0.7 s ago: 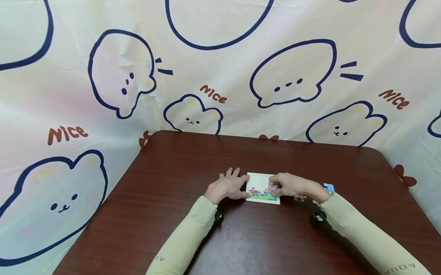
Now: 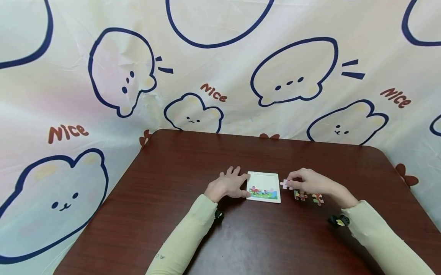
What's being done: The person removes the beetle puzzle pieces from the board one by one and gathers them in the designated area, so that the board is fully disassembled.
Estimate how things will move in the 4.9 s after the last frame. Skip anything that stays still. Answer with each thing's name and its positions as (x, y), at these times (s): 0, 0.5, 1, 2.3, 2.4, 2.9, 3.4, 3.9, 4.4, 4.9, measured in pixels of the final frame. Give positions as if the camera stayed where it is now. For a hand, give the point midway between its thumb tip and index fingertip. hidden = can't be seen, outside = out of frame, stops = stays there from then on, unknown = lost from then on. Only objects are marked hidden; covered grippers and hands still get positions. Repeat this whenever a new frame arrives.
pink jigsaw piece: (285, 184) (302, 183) (317, 189) (334, 201) stops
right hand: (282, 187) (296, 185) (313, 189) (332, 198) (332, 198) (325, 195) (306, 184) (290, 182) (273, 181) (261, 186)

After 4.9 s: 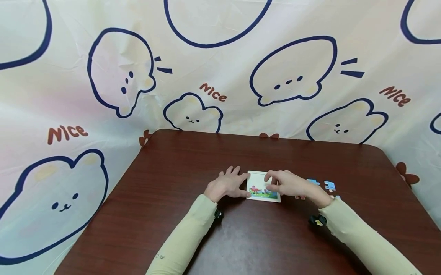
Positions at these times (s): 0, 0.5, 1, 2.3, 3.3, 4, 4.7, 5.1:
red and green corner jigsaw piece: (254, 191) (254, 191) (254, 191) (254, 191) (254, 191) (258, 190) (276, 193) (286, 193)
right hand: (261, 186) (255, 190) (253, 192) (253, 192) (253, 193) (254, 190) (272, 191) (281, 192)

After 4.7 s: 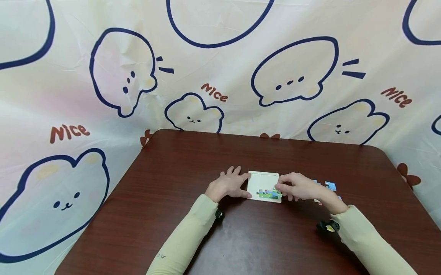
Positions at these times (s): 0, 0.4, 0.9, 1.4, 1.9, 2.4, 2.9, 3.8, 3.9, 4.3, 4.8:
red and green corner jigsaw piece: (276, 193) (287, 194) (299, 202) (302, 210) stops
right hand: (272, 191) (282, 192) (294, 202) (299, 208) (299, 208) (290, 200) (274, 190) (261, 195) stops

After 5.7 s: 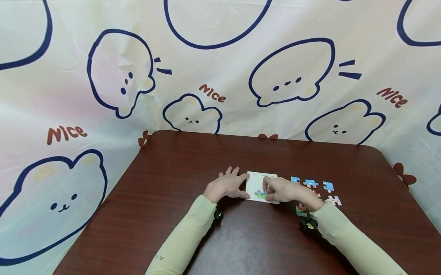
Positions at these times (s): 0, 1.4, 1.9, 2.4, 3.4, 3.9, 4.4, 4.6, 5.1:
green edge jigsaw piece: (262, 193) (267, 187) (285, 190) (304, 192) (319, 213) stops
right hand: (260, 195) (267, 191) (285, 190) (303, 193) (317, 211) (318, 209) (311, 205) (305, 199) (285, 189)

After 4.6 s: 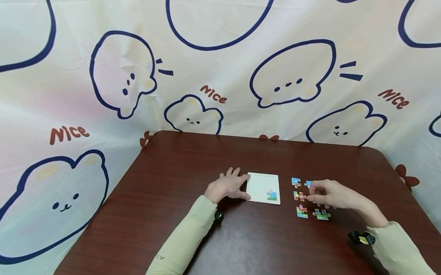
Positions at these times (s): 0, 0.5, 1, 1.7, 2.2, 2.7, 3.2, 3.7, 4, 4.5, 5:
blue, green and pink corner jigsaw piece: (271, 196) (271, 196) (271, 196) (271, 196) (271, 195) (272, 196) (274, 194) (283, 193) (294, 192) (310, 192) (326, 200)
right hand: (305, 200) (286, 190) (274, 187) (267, 191) (266, 195) (267, 194) (269, 191) (279, 189) (288, 188) (303, 187) (320, 195)

